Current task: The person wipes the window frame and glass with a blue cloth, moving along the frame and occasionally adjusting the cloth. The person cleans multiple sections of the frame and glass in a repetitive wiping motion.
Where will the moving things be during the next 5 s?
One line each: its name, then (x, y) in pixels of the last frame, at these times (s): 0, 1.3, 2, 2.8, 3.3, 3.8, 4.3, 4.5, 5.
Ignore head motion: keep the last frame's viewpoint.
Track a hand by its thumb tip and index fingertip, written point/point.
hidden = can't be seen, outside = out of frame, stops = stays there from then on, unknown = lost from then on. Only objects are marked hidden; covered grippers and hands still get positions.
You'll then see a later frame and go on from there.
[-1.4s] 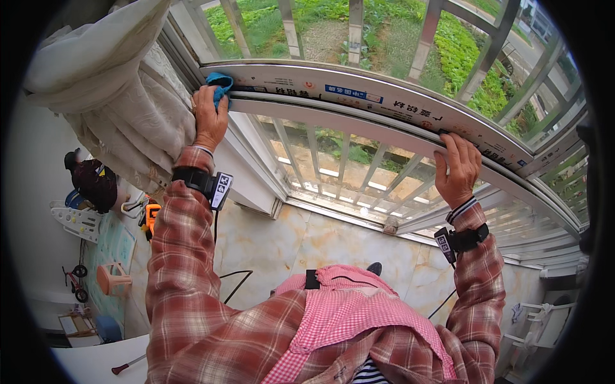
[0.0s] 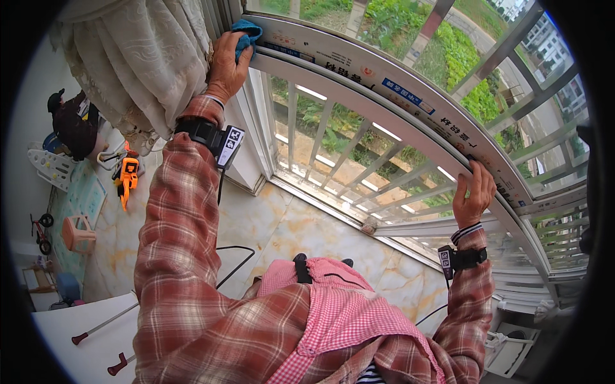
blue cloth: (246, 36) (373, 107) (447, 163) (492, 205) (483, 196) (435, 157) (403, 132) (351, 104) (306, 68)
left hand: (250, 47)/(247, 35) (367, 127)/(390, 82) (370, 125)/(382, 96) (444, 197)/(467, 184) (517, 377)/(521, 373) (503, 297)/(520, 300) (294, 69)/(297, 45) (256, 54)/(254, 33) (267, 80)/(283, 36)
right hand: (463, 174)/(473, 159) (367, 126)/(382, 97) (453, 172)/(460, 147) (494, 213)/(504, 195) (488, 202)/(496, 181) (443, 161)/(447, 138) (414, 140)/(415, 115) (363, 109)/(361, 83) (273, 68)/(275, 44)

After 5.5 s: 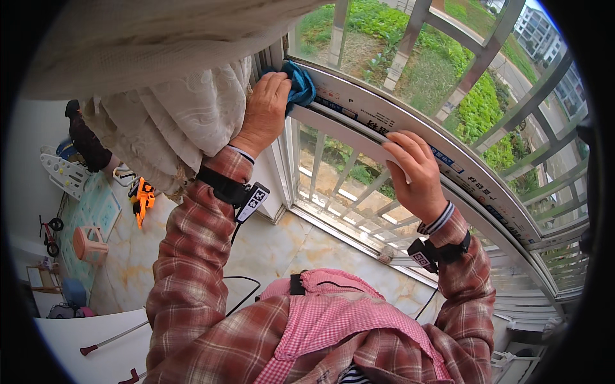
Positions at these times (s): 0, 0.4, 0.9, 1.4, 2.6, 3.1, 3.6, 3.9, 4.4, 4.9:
blue cloth: (296, 84) (298, 88) (328, 101) (347, 109) (480, 192) (464, 199) (382, 140) (321, 107) (340, 116) (485, 214)
left hand: (278, 98)/(289, 76) (281, 114)/(303, 85) (311, 125)/(336, 104) (336, 133)/(358, 114) (472, 223)/(492, 202) (384, 151)/(392, 136) (338, 127)/(345, 107) (292, 102)/(290, 75) (300, 103)/(300, 84) (443, 208)/(459, 205)
right hand: (392, 162)/(387, 146) (465, 206)/(466, 194) (467, 212)/(478, 198) (467, 211)/(478, 198) (485, 229)/(494, 216) (462, 216)/(474, 194) (387, 167)/(382, 135) (328, 132)/(313, 102) (341, 137)/(337, 116) (478, 234)/(486, 218)

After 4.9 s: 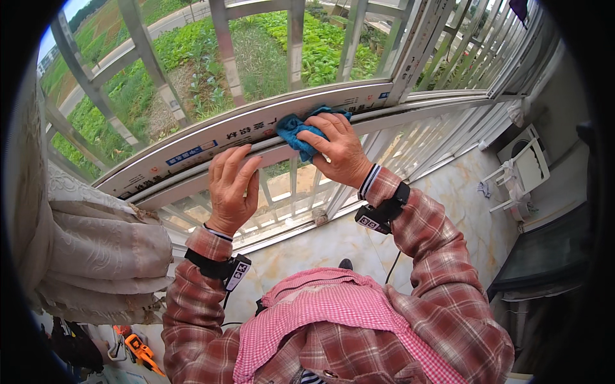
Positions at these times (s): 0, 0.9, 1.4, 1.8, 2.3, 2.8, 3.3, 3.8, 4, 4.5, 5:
blue cloth: (302, 132) (366, 108) (418, 97) (418, 101) (399, 121) (373, 144) (372, 132) (267, 165) (261, 163) (182, 191) (87, 226)
left hand: (253, 172)/(258, 158) (333, 133)/(334, 119) (378, 124)/(383, 112) (379, 120)/(386, 107) (379, 130)/(392, 107) (373, 168)/(389, 140) (357, 151)/(366, 143) (262, 184)/(276, 171) (262, 186)/(274, 170) (184, 210)/(186, 196) (97, 234)/(81, 229)
right hand: (317, 150)/(302, 135) (374, 133)/(369, 119) (418, 116)/(418, 96) (414, 120)/(416, 113) (391, 140)/(398, 123) (379, 164)/(366, 150) (398, 101)/(393, 95) (403, 104)/(397, 99) (387, 111)/(381, 107) (354, 120)/(347, 117) (358, 119)/(349, 116)

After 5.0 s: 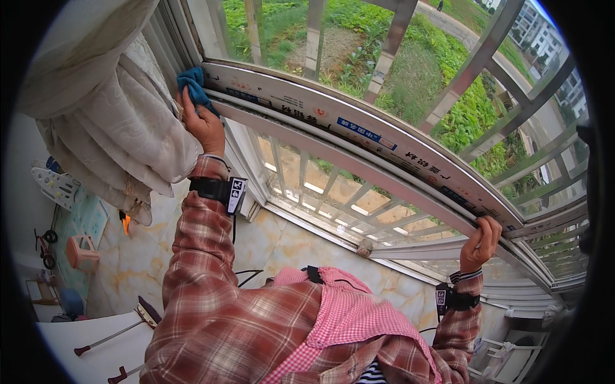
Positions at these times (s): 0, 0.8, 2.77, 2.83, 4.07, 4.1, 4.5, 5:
blue cloth: (194, 87) (418, 182) (500, 238) (500, 237) (527, 253) (527, 253) (516, 231) (534, 261)
left hand: (197, 103)/(186, 85) (408, 198)/(418, 181) (498, 245)/(525, 216) (494, 246)/(520, 216) (490, 250)/(512, 231) (490, 250)/(511, 231) (496, 245)/(519, 225) (507, 267)/(521, 242)
right hand: (482, 226)/(480, 218) (467, 240)/(471, 235) (503, 229)/(501, 222) (507, 232)/(505, 224) (528, 255)/(531, 246) (530, 255)/(533, 247) (509, 240)/(514, 230) (537, 264)/(539, 255)

